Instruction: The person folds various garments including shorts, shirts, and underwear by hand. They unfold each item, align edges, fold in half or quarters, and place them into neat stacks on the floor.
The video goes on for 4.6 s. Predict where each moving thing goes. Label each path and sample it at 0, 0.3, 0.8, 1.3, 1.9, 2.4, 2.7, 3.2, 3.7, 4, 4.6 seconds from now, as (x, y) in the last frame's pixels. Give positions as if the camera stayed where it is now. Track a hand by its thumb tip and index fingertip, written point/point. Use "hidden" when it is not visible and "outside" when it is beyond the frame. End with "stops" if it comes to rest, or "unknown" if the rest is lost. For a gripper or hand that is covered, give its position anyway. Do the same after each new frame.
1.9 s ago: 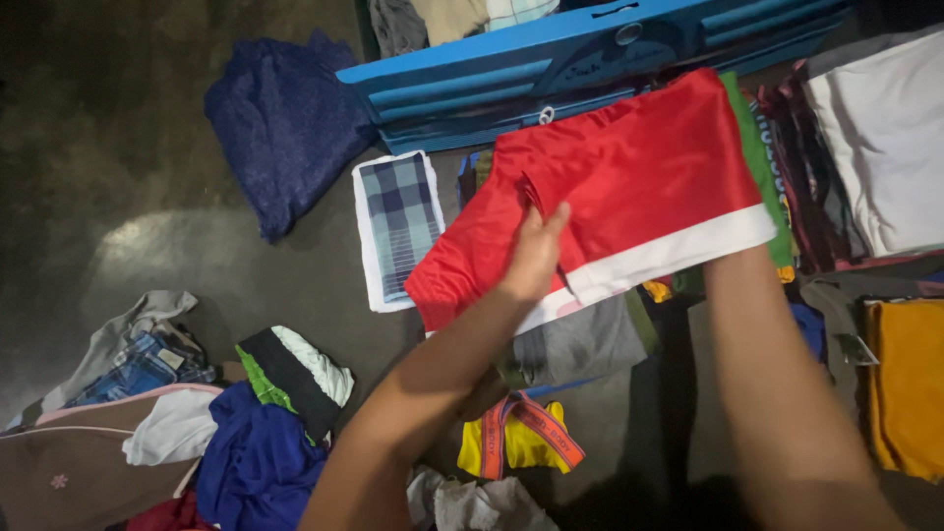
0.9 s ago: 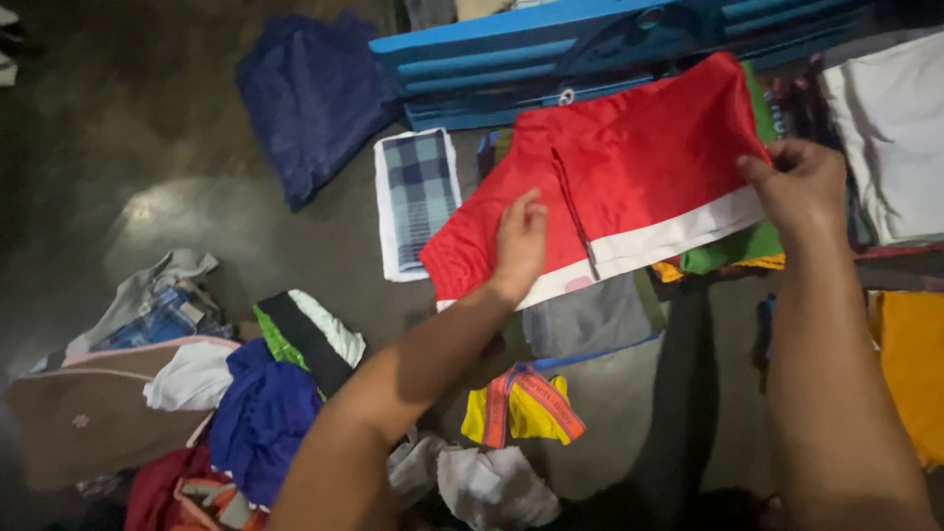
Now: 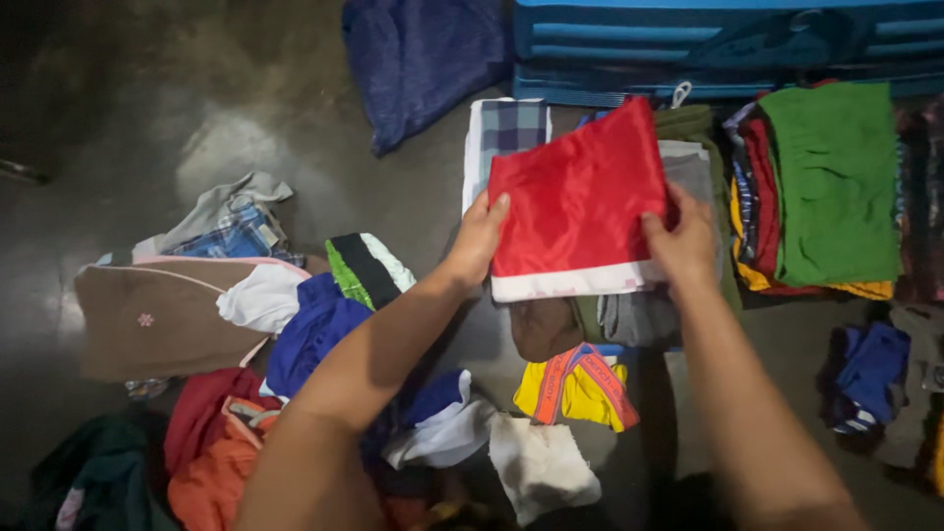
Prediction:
red shorts with white stripe: (578, 207) (581, 204) (548, 217) (508, 229) (519, 217) (502, 214) (497, 242) (509, 221) stops
grey shorts: (686, 199) (686, 199) (686, 199) (686, 199) (686, 199) (686, 199) (686, 199) (695, 232) (774, 209) (754, 210) (734, 210)
left hand: (504, 204)/(515, 195) (511, 218)/(507, 215) (516, 217)/(556, 224) (451, 205)/(483, 210) (450, 198)/(505, 204) (458, 181)/(465, 137) (494, 164)/(501, 143) (630, 217)/(595, 189) (634, 271)/(600, 209) (643, 352)/(668, 291) (610, 229)/(614, 220)
right hand: (646, 218)/(672, 185) (639, 222)/(645, 204) (578, 249)/(542, 218) (576, 271)/(532, 226) (601, 270)/(556, 209) (564, 292)/(545, 267) (558, 318)/(550, 322) (699, 261)/(740, 232) (693, 272)/(746, 252) (713, 269)/(743, 272) (773, 245)/(754, 256)

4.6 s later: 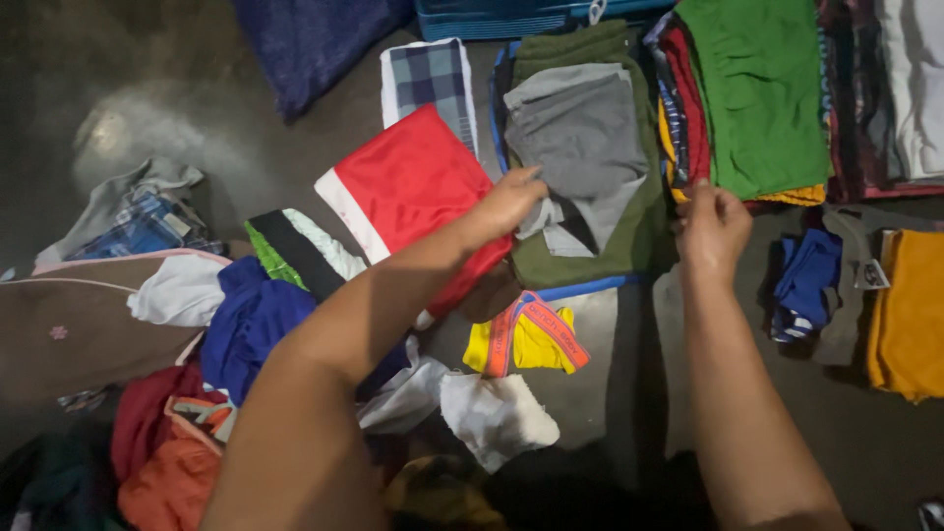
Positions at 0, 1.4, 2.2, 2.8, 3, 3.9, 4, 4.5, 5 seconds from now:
red shorts with white stripe: (413, 192) (413, 192) (418, 170) (488, 143) (620, 56) (673, 213) stops
grey shorts: (575, 155) (367, 240) (367, 242) (399, 211) (497, 119) (558, 156) (543, 165) (449, 222) (449, 222)
green track pants with pale lining: (302, 251) (302, 251) (302, 251) (302, 251) (302, 251) (302, 251) (302, 251) (304, 258) (359, 258)
left hand: (545, 187)/(551, 177) (416, 272)/(405, 241) (405, 260)/(416, 251) (421, 210)/(400, 180) (511, 178)/(459, 130) (555, 225)/(515, 175) (546, 228)/(514, 179) (387, 259)/(385, 240) (315, 250)/(300, 239)
right hand: (699, 182)/(684, 195) (472, 237)/(471, 216) (450, 236)/(450, 217) (496, 200)/(506, 186) (592, 166)/(597, 108) (567, 213)/(566, 168) (556, 210)/(556, 164) (402, 267)/(386, 235) (372, 218)/(366, 213)

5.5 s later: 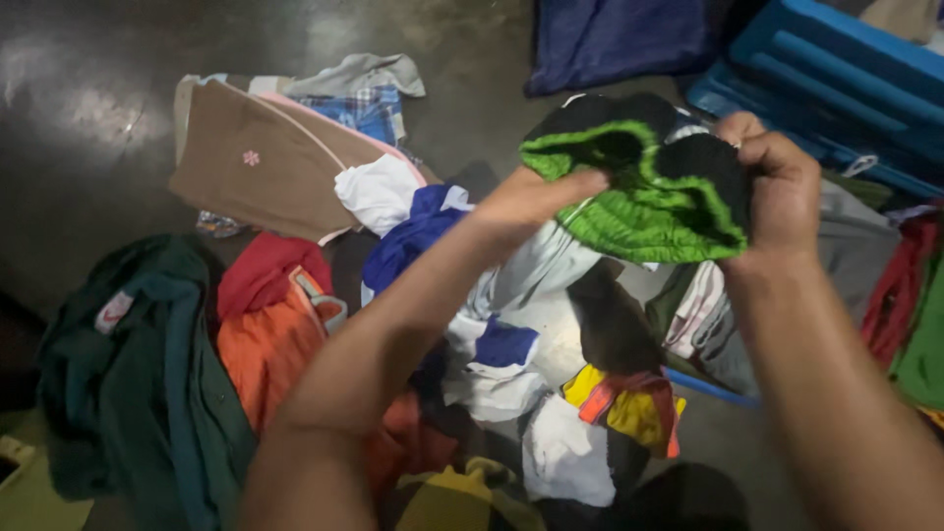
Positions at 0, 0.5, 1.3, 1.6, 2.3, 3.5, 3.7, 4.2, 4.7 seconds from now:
green track pants with pale lining: (627, 192) (822, 219) (759, 125) (700, 182) (709, 202) (749, 243) (767, 257) (748, 278) (725, 266)
left hand: (587, 175)/(603, 166) (644, 329)/(654, 277) outside (698, 211)/(698, 159) (705, 189)/(707, 162) (798, 313)/(791, 328) (847, 467)/(817, 441) (732, 248)/(725, 219) (776, 324)/(771, 328)
right hand: (740, 145)/(735, 142) (854, 133)/(844, 110) outside/(886, 124) (783, 209)/(749, 190) (835, 186)/(801, 184) (748, 211)/(743, 202) (745, 213)/(737, 204) (738, 210)/(728, 197) (731, 227)/(720, 213)

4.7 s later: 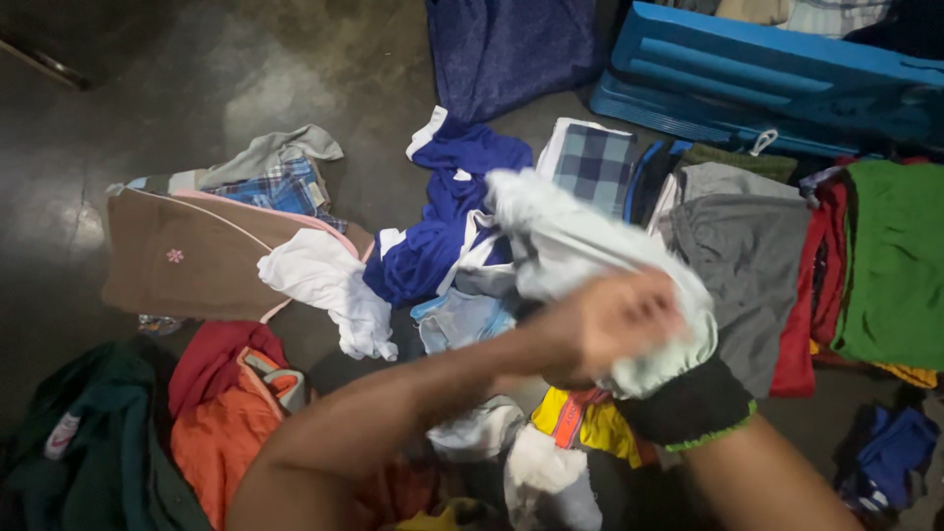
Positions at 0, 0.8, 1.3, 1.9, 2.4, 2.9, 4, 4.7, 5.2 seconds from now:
green track pants with pale lining: (619, 280) (647, 309) (642, 309) (645, 307) (675, 299) (668, 311) (590, 228) (561, 240) (593, 244)
blue jersey with white trim: (440, 214) (440, 214) (440, 214) (440, 214) (440, 214) (440, 214) (440, 214) (414, 219) (398, 247)
left hand: (673, 330)/(673, 332) (638, 299)/(609, 231) (609, 257)/(566, 199) (663, 448)/(665, 436) (652, 427)/(655, 402) (658, 406)/(665, 401) (452, 199)/(454, 183) (393, 263)/(389, 242) (555, 220)/(542, 227)
right hand: (630, 236)/(618, 223) (620, 243)/(604, 226) (625, 232)/(606, 213) (636, 256)/(616, 233) (648, 253)/(626, 229) (647, 197)/(625, 172) (781, 194)/(780, 170) (691, 214)/(679, 189) (746, 209)/(748, 183)

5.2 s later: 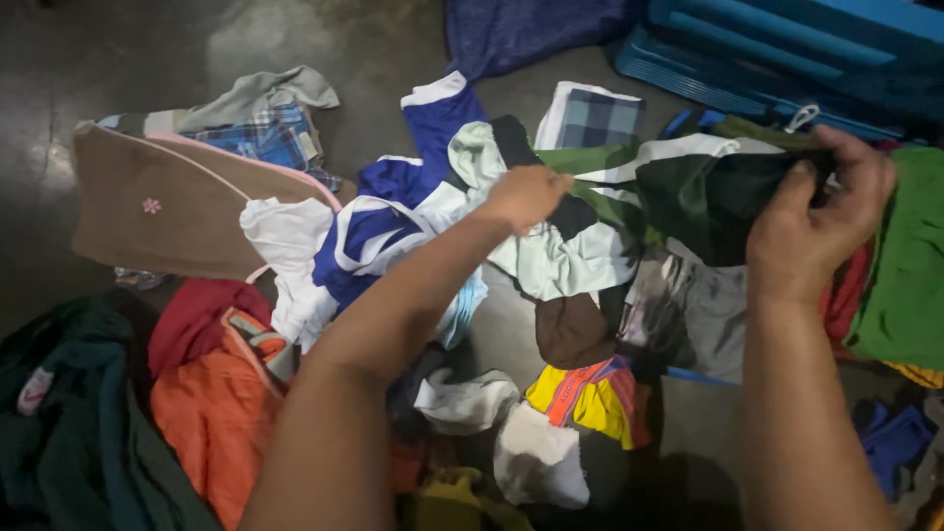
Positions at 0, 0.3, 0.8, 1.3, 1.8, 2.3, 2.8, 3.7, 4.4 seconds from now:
green track pants with pale lining: (619, 207) (589, 204) (575, 219) (662, 145) (678, 231) (747, 179) (763, 196) (680, 177) (639, 204)
left hand: (578, 178)/(563, 185) (543, 171)/(557, 170) (589, 226)/(566, 215) (404, 47)/(393, 29) (725, 305)/(791, 300) (642, 262)/(703, 188) (642, 209)/(645, 168) (646, 231)/(651, 192) (651, 218)/(648, 190)
right hand: (801, 177)/(810, 146) (715, 192)/(736, 149) (628, 259)/(633, 239) outside (664, 188)/(659, 169) (748, 121)/(734, 102) (843, 85)/(804, 75) (687, 170)/(677, 171) (675, 185)/(647, 192)

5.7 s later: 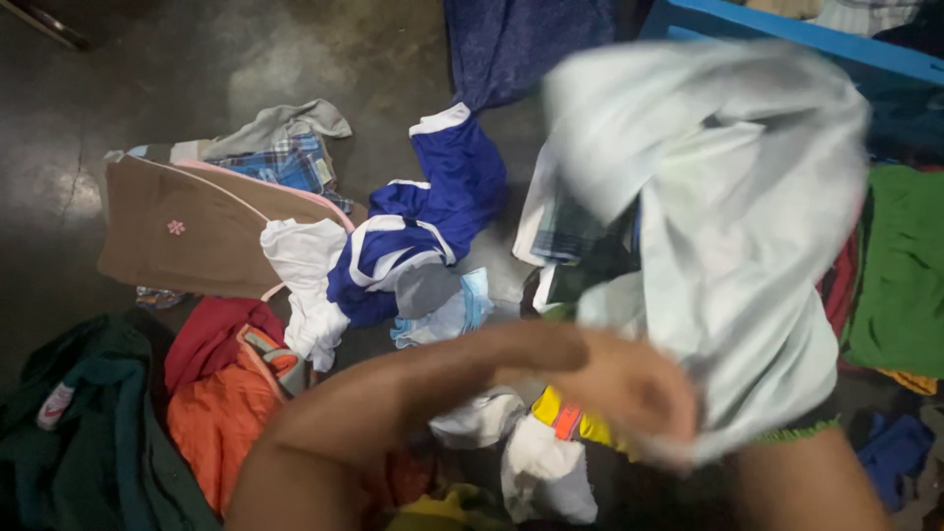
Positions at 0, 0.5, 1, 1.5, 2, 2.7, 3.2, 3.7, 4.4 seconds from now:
green track pants with pale lining: (715, 236) (674, 301) (681, 288) (687, 305) (622, 288) (707, 220) (598, 190) (763, 260) (714, 427)
left hand: (675, 437)/(679, 435) (644, 232)/(617, 196) (680, 437)/(673, 435) (701, 415)/(701, 394) (579, 217)/(586, 210) (611, 225)/(610, 238) (552, 156)/(569, 192) (905, 441)/(860, 317) (634, 455)/(582, 372)
right hand: (656, 216)/(633, 211) (658, 215)/(636, 204) (652, 199)/(632, 185) (671, 165)/(653, 146) (611, 242)/(600, 237) (880, 163)/(846, 179) (837, 195)/(874, 142) (772, 360)/(887, 211) outside

